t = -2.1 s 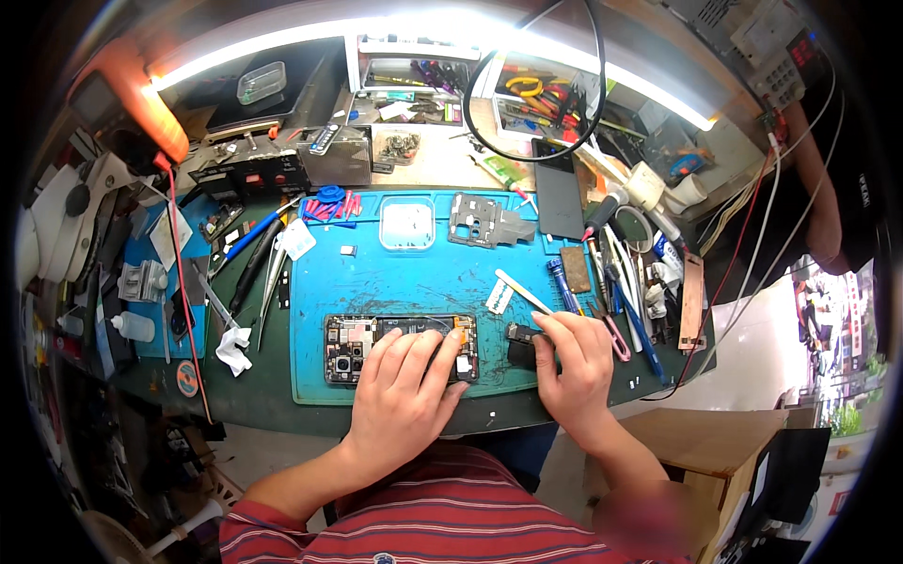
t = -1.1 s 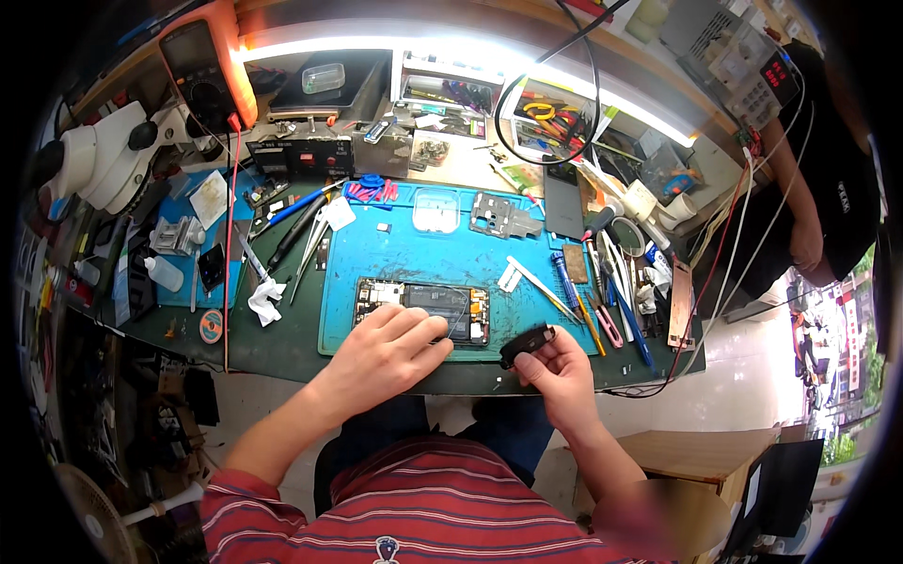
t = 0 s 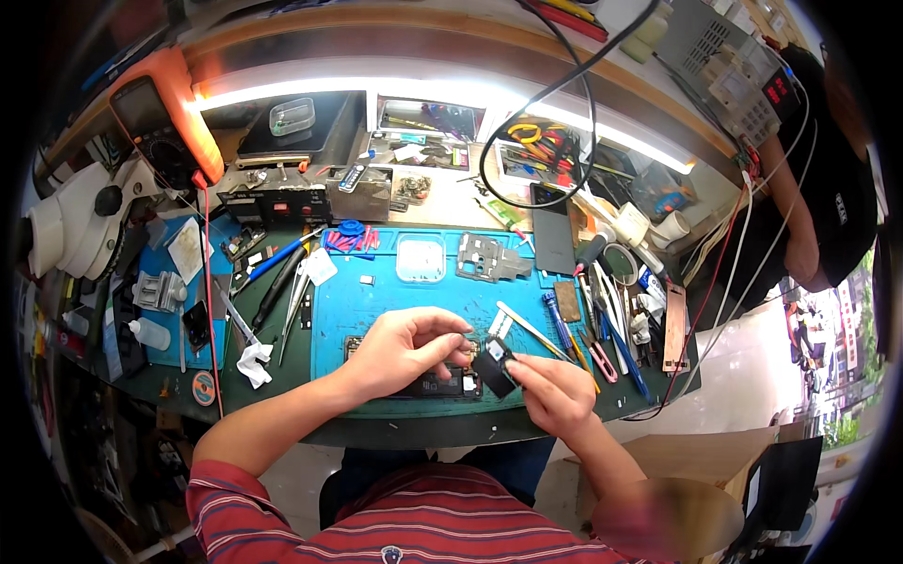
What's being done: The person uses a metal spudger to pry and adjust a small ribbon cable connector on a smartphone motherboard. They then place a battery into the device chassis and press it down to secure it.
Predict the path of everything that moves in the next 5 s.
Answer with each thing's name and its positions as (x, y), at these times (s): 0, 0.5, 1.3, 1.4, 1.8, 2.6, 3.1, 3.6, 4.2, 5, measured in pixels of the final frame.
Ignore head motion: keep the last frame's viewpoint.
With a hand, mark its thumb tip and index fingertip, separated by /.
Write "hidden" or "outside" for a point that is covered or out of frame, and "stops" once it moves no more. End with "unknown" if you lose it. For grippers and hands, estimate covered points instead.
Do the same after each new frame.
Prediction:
black phone speaker module: (494, 367) (479, 333) (468, 336) stops
left hand: (459, 339)/(465, 337) (443, 329)/(450, 323) (437, 323)/(443, 315) (436, 323)/(444, 313) (436, 328)/(445, 317) (433, 332)/(443, 320) (433, 331)/(441, 324) (433, 332)/(440, 326) stops
right hand: (521, 378)/(510, 364) (493, 344)/(494, 320) (482, 341)/(481, 321) (483, 341)/(481, 320) (484, 338)/(482, 317) (483, 337)/(481, 322) stops

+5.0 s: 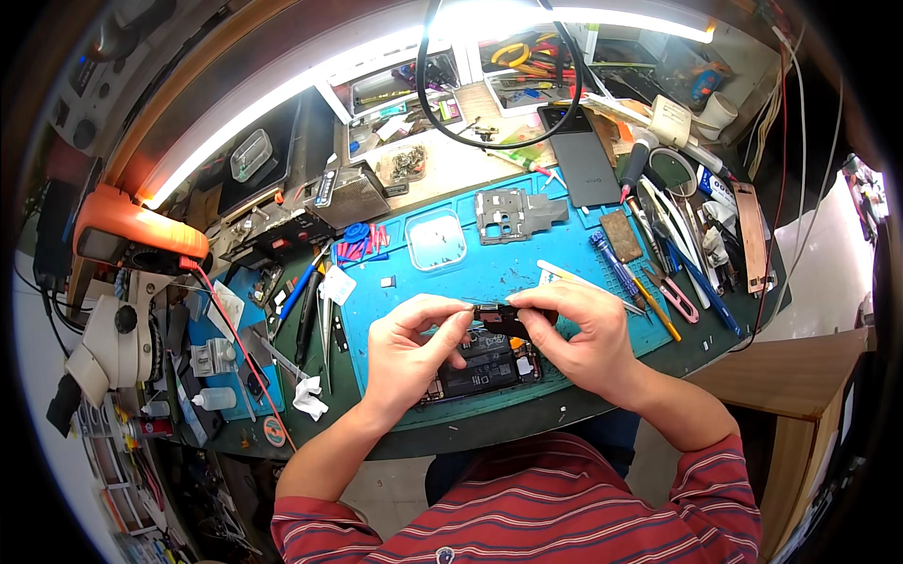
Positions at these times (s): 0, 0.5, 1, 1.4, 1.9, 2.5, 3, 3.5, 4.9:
black phone speaker module: (505, 320) (505, 318) (502, 321) (502, 324) (502, 321) (509, 319) (515, 317) (512, 326) (515, 341)
left hand: (465, 320)/(471, 309) (464, 320)/(471, 310) (465, 322)/(471, 314) (465, 325)/(470, 319) (465, 322)/(472, 310) (476, 327)/(478, 306) (476, 325)/(477, 312) (472, 319)/(482, 320) (506, 386)/(514, 373)

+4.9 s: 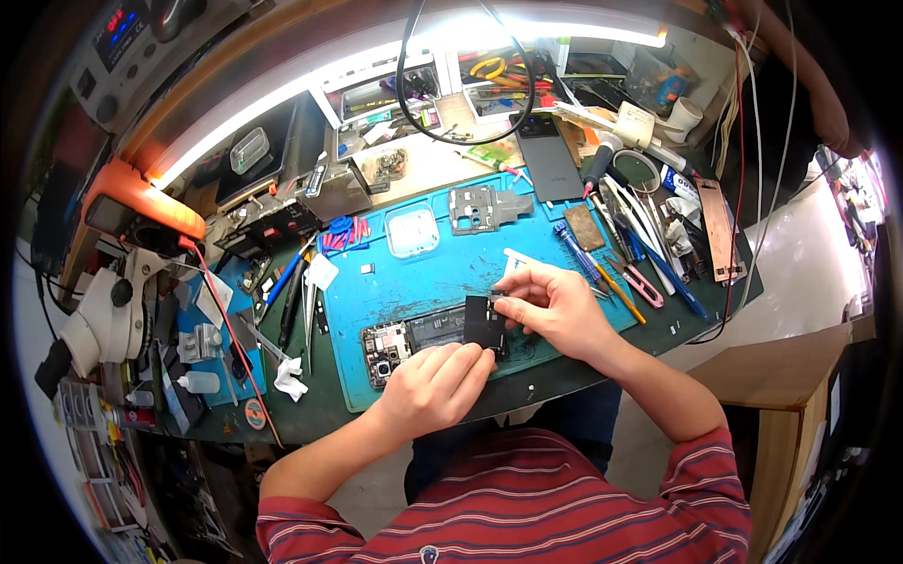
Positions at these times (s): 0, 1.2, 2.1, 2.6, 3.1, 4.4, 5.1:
black phone speaker module: (485, 326) (489, 334) (508, 314) (497, 309) (488, 311) (484, 318) (487, 324)
left hand: (477, 368)/(484, 354) (468, 367)/(469, 317) (481, 348)/(471, 270) (469, 350)/(469, 316) (491, 335)/(486, 345) (477, 342)/(469, 353) (453, 359)/(451, 349)
right hand: (498, 305)/(495, 290) (498, 331)/(490, 302) (511, 295)/(498, 280) (506, 293)/(496, 274) (503, 292)/(495, 274) (496, 300)/(491, 279) (496, 311)/(489, 293)

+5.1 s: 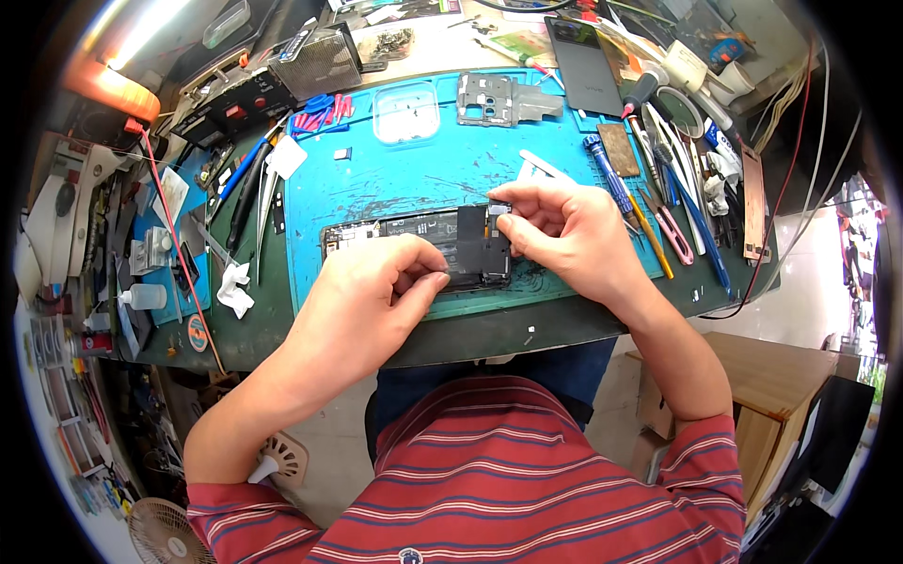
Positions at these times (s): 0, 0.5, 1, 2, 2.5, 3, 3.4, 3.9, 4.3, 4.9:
black phone speaker module: (484, 241) (483, 243) (483, 244) (480, 247) (481, 249) (481, 251) (481, 252) (481, 253) stops
left hand: (437, 279)/(436, 266) (442, 279)/(441, 268) (444, 314)/(473, 283) (432, 325)/(476, 279) (429, 329)/(475, 280) (429, 331)/(475, 281) (432, 327)/(468, 282) (430, 331)/(471, 285) (432, 331)/(472, 286) (425, 338)/(468, 288)
right hand: (500, 226)/(492, 203) (499, 228)/(492, 203) (500, 231)/(491, 203) (495, 245)/(492, 209) (493, 250)/(493, 214) (500, 274)/(491, 214) (499, 276)/(493, 218) (504, 277)/(489, 216) (505, 271)/(494, 219) (503, 270)/(474, 220)

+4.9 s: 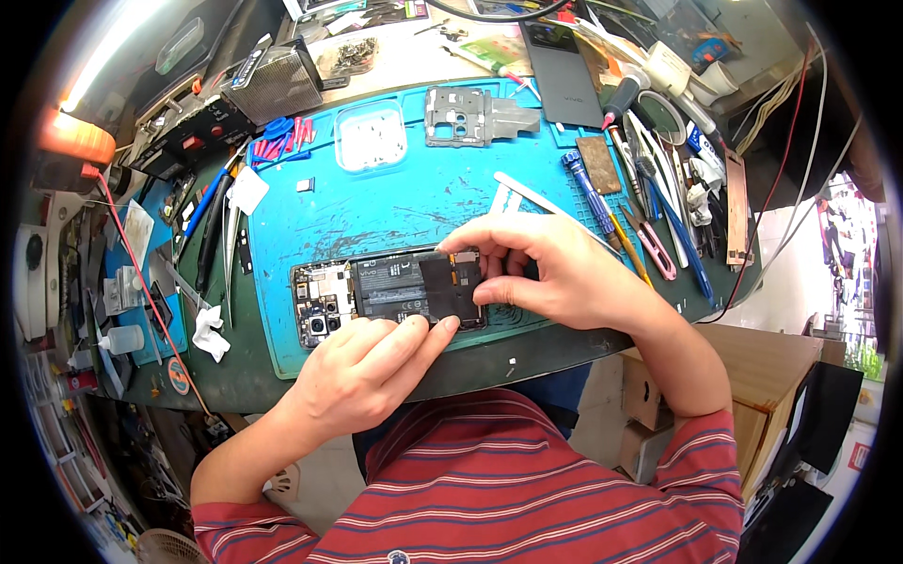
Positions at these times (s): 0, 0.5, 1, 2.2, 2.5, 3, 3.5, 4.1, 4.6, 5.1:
right hand: (481, 299)/(448, 250) (481, 294)/(450, 250) (484, 318)/(452, 256) (472, 277)/(448, 249) stops

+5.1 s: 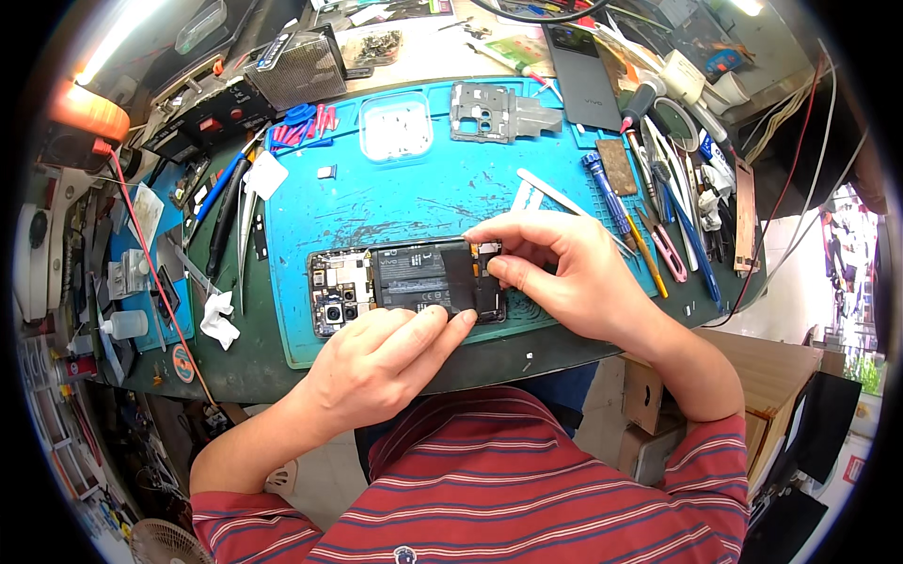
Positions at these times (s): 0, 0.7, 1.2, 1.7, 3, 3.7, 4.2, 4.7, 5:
metal tweezers with yellow label: (574, 207) (574, 207) (574, 207) (574, 207) (563, 353) (568, 290) (580, 285) (523, 243) (520, 240)
left hand: (420, 357)/(464, 314) (417, 357)/(470, 317) (422, 350)/(462, 311) (469, 282)/(500, 200) (476, 281)/(506, 236) (477, 282)/(506, 235) (475, 291)/(501, 236) (471, 302)/(494, 234) (470, 305)/(503, 217)
right hand: (495, 267)/(473, 241) (494, 276)/(481, 239) (492, 293)/(484, 235) (490, 292)/(490, 218) (507, 338)/(517, 325) (528, 297)/(516, 298) (546, 292)/(531, 296) (498, 294)/(507, 246) (496, 296)/(502, 232)

